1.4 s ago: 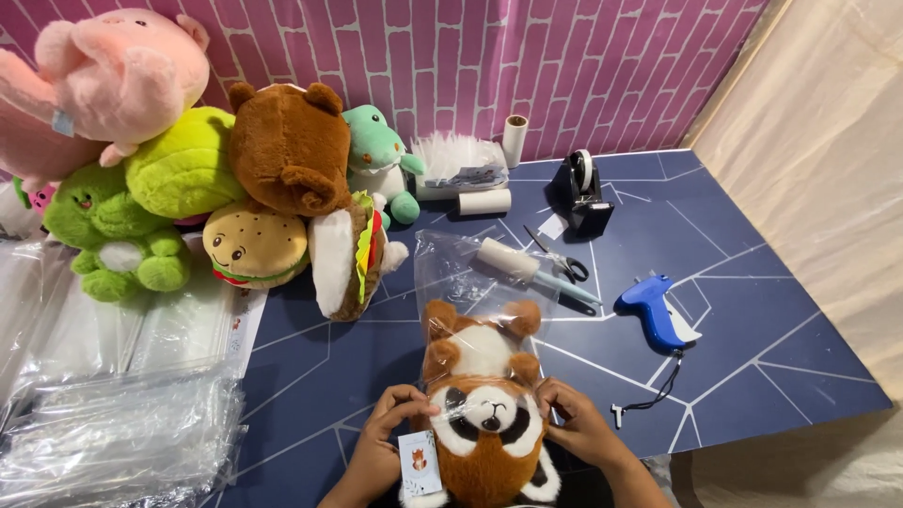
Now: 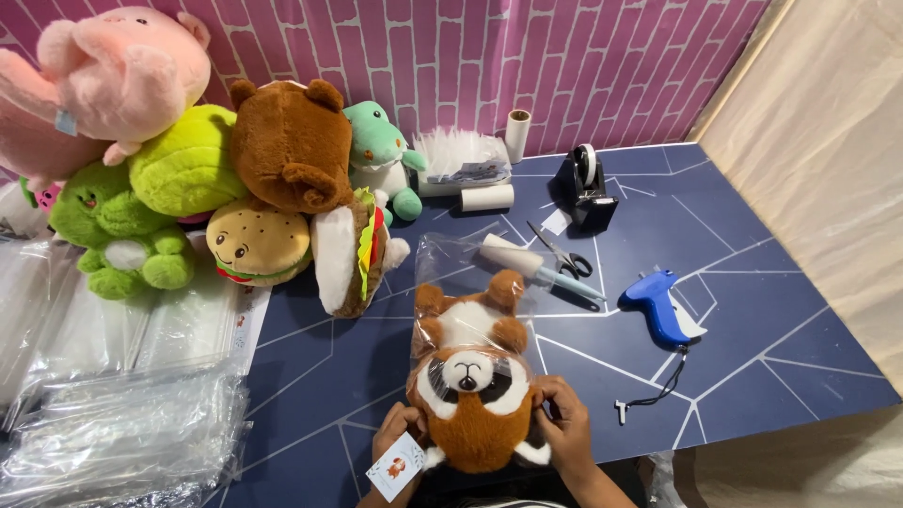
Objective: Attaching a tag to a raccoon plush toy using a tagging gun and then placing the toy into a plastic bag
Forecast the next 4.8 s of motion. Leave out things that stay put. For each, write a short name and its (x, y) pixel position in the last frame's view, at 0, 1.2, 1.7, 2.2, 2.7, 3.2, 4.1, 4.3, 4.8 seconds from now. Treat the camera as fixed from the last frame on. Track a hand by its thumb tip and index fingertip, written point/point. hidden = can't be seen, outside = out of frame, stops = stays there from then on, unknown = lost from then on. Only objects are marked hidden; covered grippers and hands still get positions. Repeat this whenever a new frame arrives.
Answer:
brown and white raccoon plush toy: (473, 373) (475, 371) (477, 366) (477, 364) (472, 349) (467, 347) (456, 331) stops
clear plastic bag: (470, 325) (468, 332) (474, 341) (475, 347) (472, 349) (465, 345) (453, 334) stops
left hand: (430, 425)/(426, 435) (445, 431)/(416, 375) (429, 422)/(417, 390) (439, 421)/(396, 367) (441, 418)/(418, 388) (452, 426)/(427, 374) (478, 413)/(478, 416) (494, 415)/(492, 423) (492, 408)/(483, 414)
right hand: (534, 405)/(534, 407) (534, 405)/(556, 364) (509, 422)/(539, 374) (510, 438)/(544, 352) (507, 397)/(533, 365) (506, 399)/(531, 353) (478, 371)/(502, 333) (510, 336)/(515, 326) (513, 345)/(520, 306)

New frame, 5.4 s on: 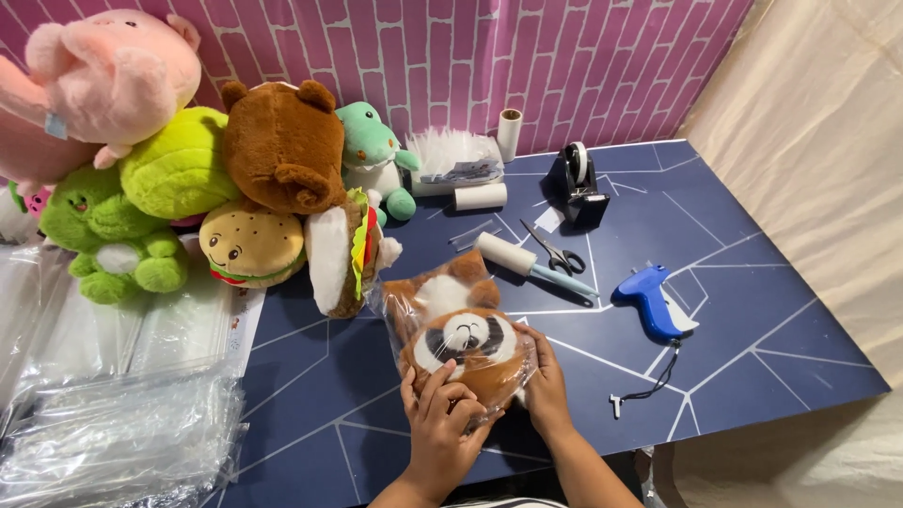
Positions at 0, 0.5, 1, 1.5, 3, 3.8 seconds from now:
brown and white raccoon plush toy: (459, 339) (445, 324) (437, 320) (435, 319) (444, 318) (462, 311)
clear plastic bag: (457, 339) (443, 326) (436, 320) (435, 319) (449, 320) (464, 321)
left hand: (498, 410)/(479, 416) (458, 391)/(454, 404) (478, 388)/(450, 351) (469, 391)/(458, 380) (473, 380)/(481, 376) (490, 385)/(503, 359)
right hand: (524, 339)/(512, 328) (520, 381)/(521, 334) (501, 365)/(510, 339) (498, 375)/(500, 352) (509, 357)/(525, 328) (507, 407)/(501, 381)

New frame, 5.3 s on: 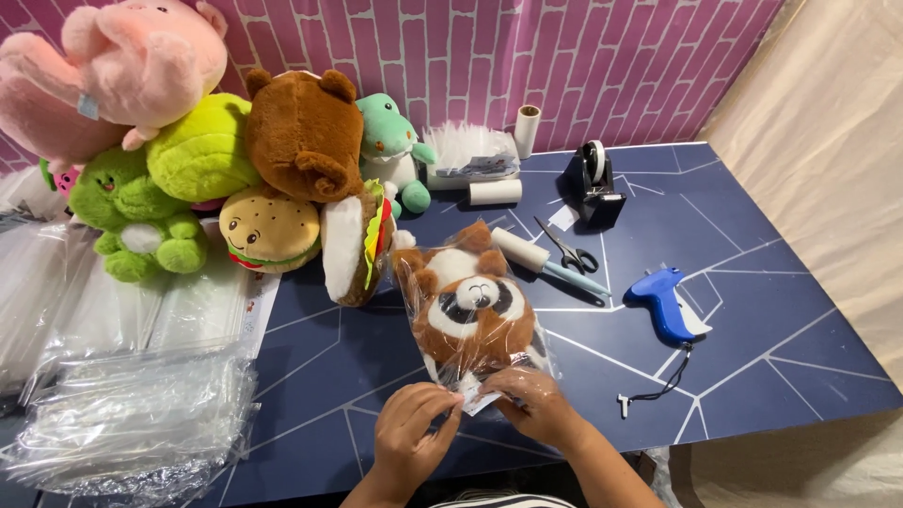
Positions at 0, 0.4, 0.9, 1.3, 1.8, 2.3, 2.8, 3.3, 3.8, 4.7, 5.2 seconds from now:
brown and white raccoon plush toy: (468, 305) (469, 303) (471, 304) (468, 304) (458, 306) (457, 306) (460, 305) (457, 312) (452, 309) (486, 324) (482, 322)
clear plastic bag: (471, 317) (472, 319) (472, 320) (472, 324) (467, 332) (471, 335) (471, 336) (461, 333) (460, 335) (486, 341) (482, 340)
left hand: (461, 405)/(458, 401) (468, 411)/(468, 401) (465, 411)/(464, 406) (478, 428)/(478, 422) (494, 444)/(497, 437) (488, 447)/(482, 428) (477, 414)/(491, 397) (444, 391)/(469, 386) (461, 432)/(465, 405) (461, 406)/(445, 365) (447, 389)/(440, 391)
right hand: (490, 398)/(481, 392) (493, 415)/(486, 380) (475, 407)/(479, 381) (491, 378)/(481, 377) (466, 381)/(453, 369) (479, 389)/(481, 344) (517, 430)/(503, 414) (470, 448)/(456, 441) (536, 402)/(587, 343) (513, 406)/(550, 338) (518, 389)/(537, 350)

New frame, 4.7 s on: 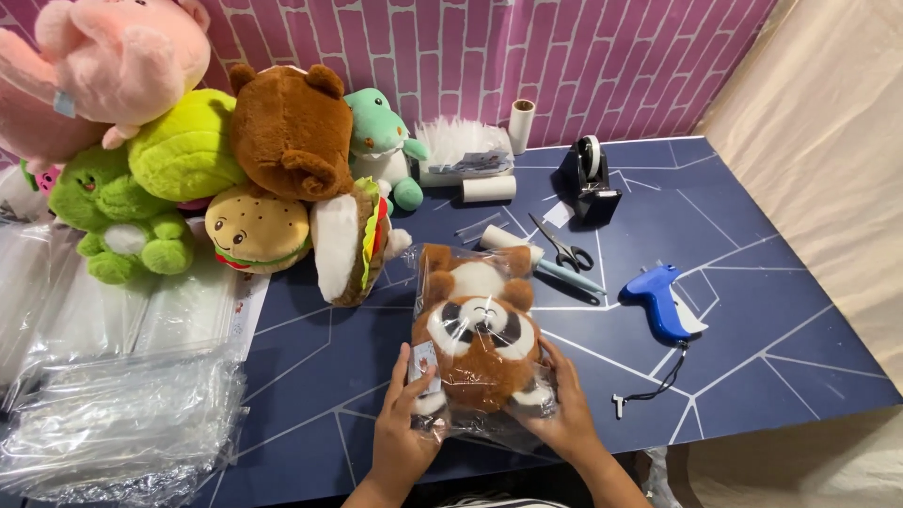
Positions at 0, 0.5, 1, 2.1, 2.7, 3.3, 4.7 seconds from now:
brown and white raccoon plush toy: (477, 327) (474, 324) (471, 309) stops
clear plastic bag: (477, 344) (474, 342) (474, 330) (478, 328) (472, 327) (474, 332) (469, 321)
left hand: (451, 411)/(435, 370) (438, 393)/(431, 395) (421, 425)/(418, 418) (409, 428)/(413, 417) (397, 414)/(403, 409) (410, 434)/(416, 415) (421, 417)/(420, 412)
right hand: (506, 410)/(543, 340) (511, 391)/(530, 352) (563, 390)/(566, 380) (562, 423)/(561, 413) (562, 411)/(554, 409) (545, 429)/(548, 426) (552, 380)/(544, 377)

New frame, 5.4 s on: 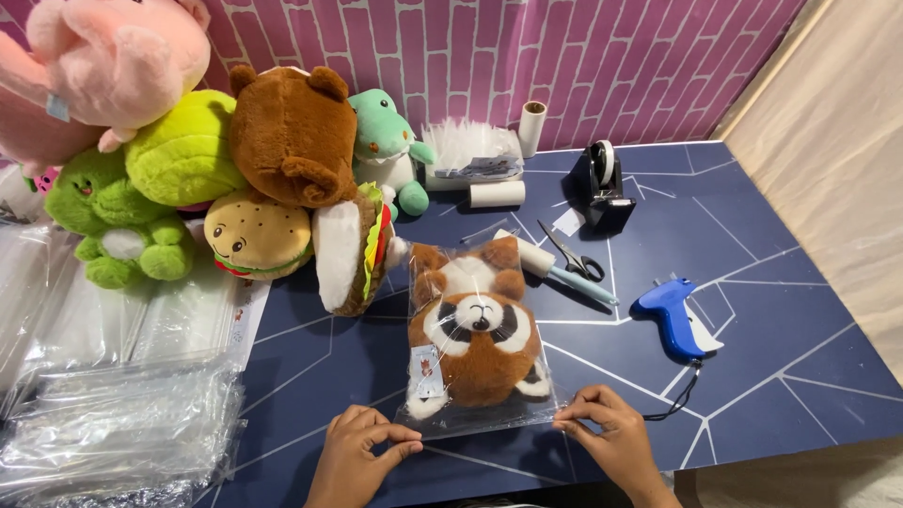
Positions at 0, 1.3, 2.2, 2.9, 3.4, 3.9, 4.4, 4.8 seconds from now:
left hand: (420, 444)/(420, 439) (409, 425)/(392, 444) (403, 424)/(382, 437) (405, 423)/(392, 407) (451, 470)/(439, 448) (442, 446)/(460, 439) (440, 453)/(449, 447) (425, 444)/(444, 428)
right hand: (556, 423)/(556, 415) (554, 409)/(556, 414) (562, 409)/(572, 406) (524, 432)/(506, 424) (512, 441)/(503, 434) (517, 439)/(506, 428) (523, 440)/(512, 431) (529, 429)/(520, 431)

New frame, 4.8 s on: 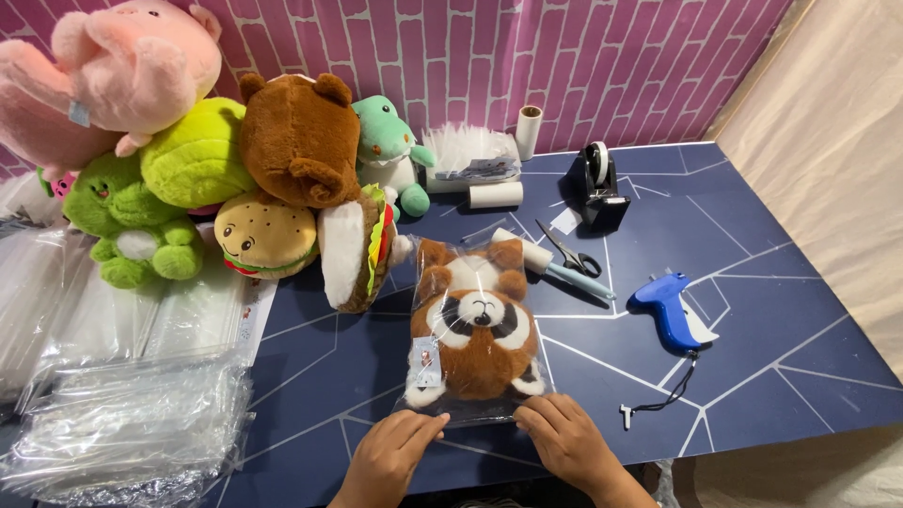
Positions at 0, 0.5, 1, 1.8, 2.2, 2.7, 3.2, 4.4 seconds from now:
left hand: (427, 431)/(445, 413) (428, 428)/(441, 409) (403, 436)/(433, 416) (434, 427)/(432, 425) (425, 424)/(436, 417) (428, 424)/(417, 423) (410, 413)/(402, 415) (407, 398)/(375, 393)
right hand: (527, 417)/(518, 418) (522, 412)/(519, 412) (520, 418)/(521, 421) (521, 419)/(514, 416) (510, 414)/(520, 414) (515, 409)/(522, 411) (534, 400)/(549, 400) (531, 389)/(539, 398)

